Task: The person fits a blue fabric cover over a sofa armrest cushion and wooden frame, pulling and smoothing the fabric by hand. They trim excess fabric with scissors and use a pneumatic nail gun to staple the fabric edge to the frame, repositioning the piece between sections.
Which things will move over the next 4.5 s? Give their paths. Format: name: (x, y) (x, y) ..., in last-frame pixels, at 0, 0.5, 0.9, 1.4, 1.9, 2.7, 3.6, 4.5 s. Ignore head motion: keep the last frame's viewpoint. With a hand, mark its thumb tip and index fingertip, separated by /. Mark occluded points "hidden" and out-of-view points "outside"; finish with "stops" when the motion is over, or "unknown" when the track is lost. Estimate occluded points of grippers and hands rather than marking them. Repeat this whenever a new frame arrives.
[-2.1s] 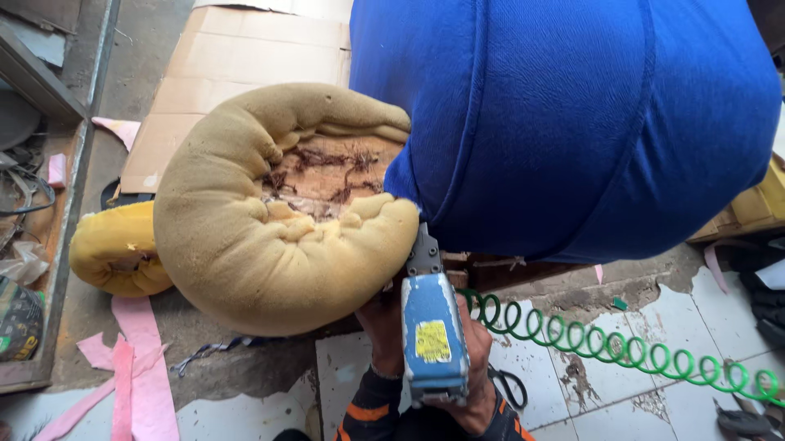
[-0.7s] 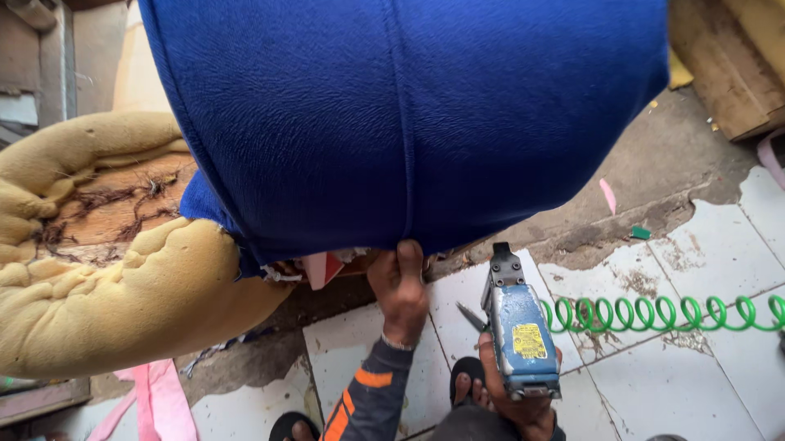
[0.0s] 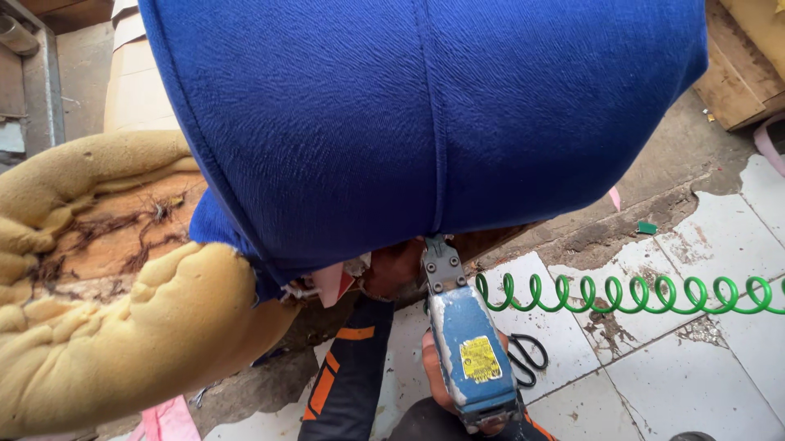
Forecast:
blue pneumatic nail gun: (467, 339) (483, 338) (476, 340) (469, 334) (491, 334) (473, 338) (463, 321) (406, 333)
blue fabric cover: (423, 123) (442, 113) (460, 114) (478, 111) (466, 119) (437, 130) (430, 137) (417, 137)
left hand: (422, 236)/(424, 229) (438, 237)/(442, 219) (405, 235)/(417, 237) (412, 236)/(425, 236) (411, 229)/(418, 230) (422, 228)/(425, 229) (394, 287)/(392, 265) (363, 223)/(400, 177)
right hand: (432, 343)/(439, 343) (452, 332)/(447, 317) (433, 342)/(433, 312) (426, 332)/(423, 324) (439, 336)/(433, 313) (434, 335)/(437, 306) (421, 317)/(427, 289) (373, 330)/(375, 301)

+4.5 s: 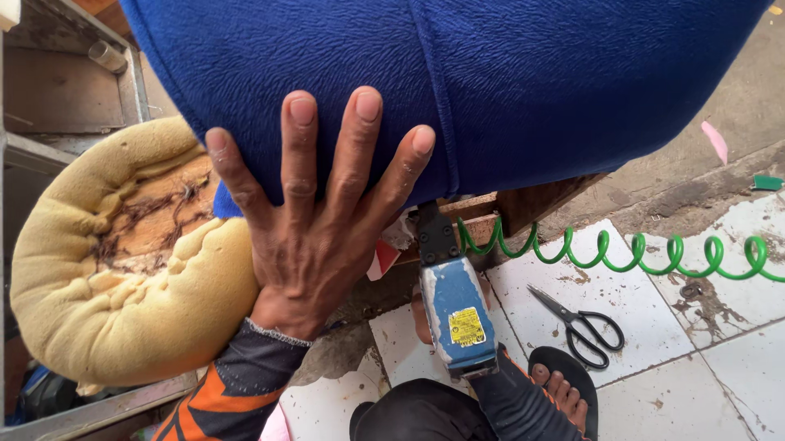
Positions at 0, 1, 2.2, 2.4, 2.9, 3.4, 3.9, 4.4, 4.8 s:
blue pneumatic nail gun: (456, 306) (430, 302) (433, 310) (432, 306) (425, 311) (430, 305) (429, 307) (423, 317) (423, 305)
blue fabric cover: (442, 92) (452, 99) (458, 91) (466, 93) (467, 86) (457, 80) (450, 84) (441, 82) (442, 88)
left hand: (394, 193)/(421, 137) (376, 211)/(416, 128) (356, 223)/(412, 123) (353, 219)/(406, 122) (348, 248)/(409, 124) (333, 244)/(390, 130) (311, 253)/(379, 143) (293, 222)/(371, 155) (289, 213)/(368, 155)
right hand: (423, 304)/(423, 275) (400, 300)/(398, 272) (399, 310)/(398, 284) (396, 309)/(396, 283) (393, 310)/(394, 285) (393, 312)/(393, 287) (392, 317)/(392, 292) (390, 322)/(389, 298) (388, 325)/(387, 302)

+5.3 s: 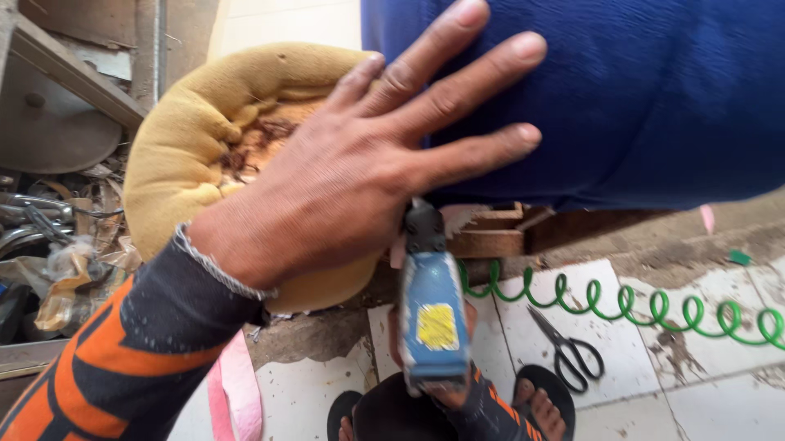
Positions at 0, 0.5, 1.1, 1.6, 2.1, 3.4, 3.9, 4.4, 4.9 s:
blue pneumatic nail gun: (433, 309) (567, 311) (627, 307) (610, 292) (603, 310) (556, 303) (549, 303) (537, 308) (525, 309)
blue fabric cover: (601, 98) (640, 80) (549, 88) (560, 84) (545, 86) (563, 79) (554, 83) (575, 90) (578, 90)
left hand: (403, 182)/(513, 142) (580, 148)/(667, 100) (646, 193)/(743, 166) (645, 217)/(761, 157) (645, 202)/(762, 155) (646, 205)/(763, 163) (620, 197)/(735, 155) (586, 193)/(702, 146) (566, 194)/(675, 140)
right hand: (398, 326)/(404, 301) (528, 332)/(533, 326) (581, 305)/(590, 296) (577, 292)/(580, 287) (565, 298)/(575, 284) (526, 294)/(537, 282) (513, 292)/(525, 281) (496, 293)/(508, 282) (485, 296)/(496, 285)

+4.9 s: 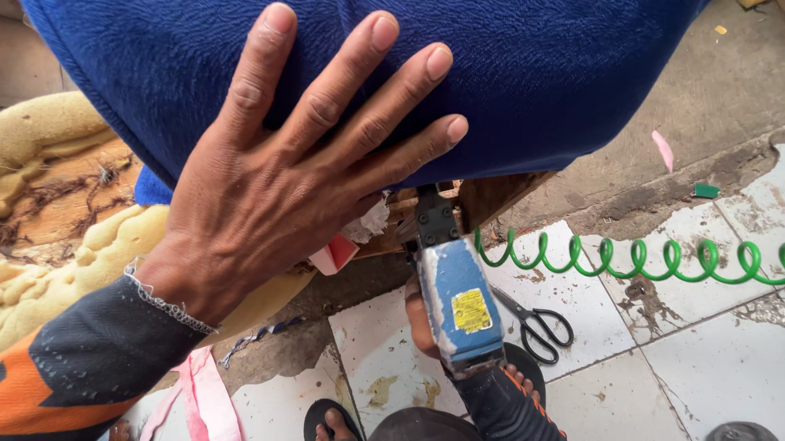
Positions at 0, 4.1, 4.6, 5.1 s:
blue pneumatic nail gun: (457, 294) (601, 283) stops
black-handled scissors: (532, 323) (403, 232) (384, 245) (486, 275)
blue fabric cover: (356, 80) hidden (445, 29) (409, 20)
right hand: (417, 288)/(424, 275) (437, 184)/(433, 187) (450, 182)/(426, 203) (511, 252)/(500, 249)

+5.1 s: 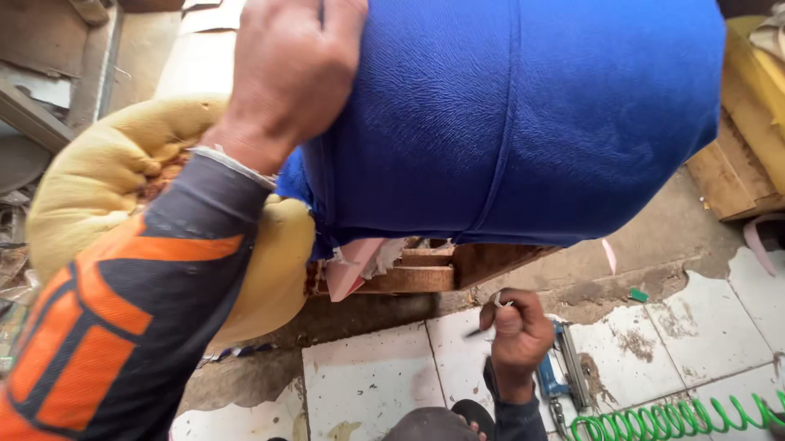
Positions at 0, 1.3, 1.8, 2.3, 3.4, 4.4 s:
blue pneumatic nail gun: (559, 365) (559, 365) (559, 365) (540, 344) outside hidden
blue fabric cover: (503, 123) (356, 102) (337, 97) (310, 91) outside outside
left hand: (358, 6)/(354, 3) (195, 166)/(159, 62) unknown
right hand: (503, 310)/(489, 307) (485, 228)/(475, 210) (498, 314)/(517, 291) (526, 368)/(543, 350) outside outside

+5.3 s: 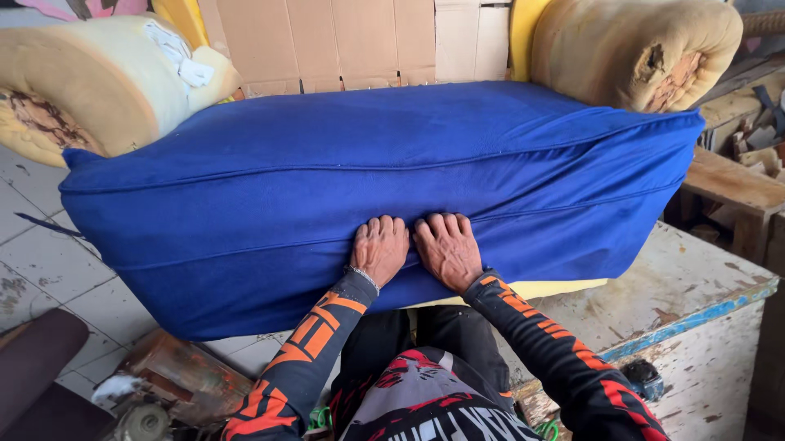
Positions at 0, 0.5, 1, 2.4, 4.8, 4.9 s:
blue fabric cover: (380, 196) (387, 202) (404, 217) (403, 223) (457, 189) (463, 191)
left hand: (407, 230)/(396, 233) (406, 232)/(395, 234) (387, 316)/(386, 308) (355, 334)/(349, 331) (374, 262)/(396, 259) (374, 262)/(396, 257)
right hand: (416, 241)/(420, 227) (427, 295)/(419, 278) (402, 323)/(420, 310) (432, 307)/(408, 297) unknown

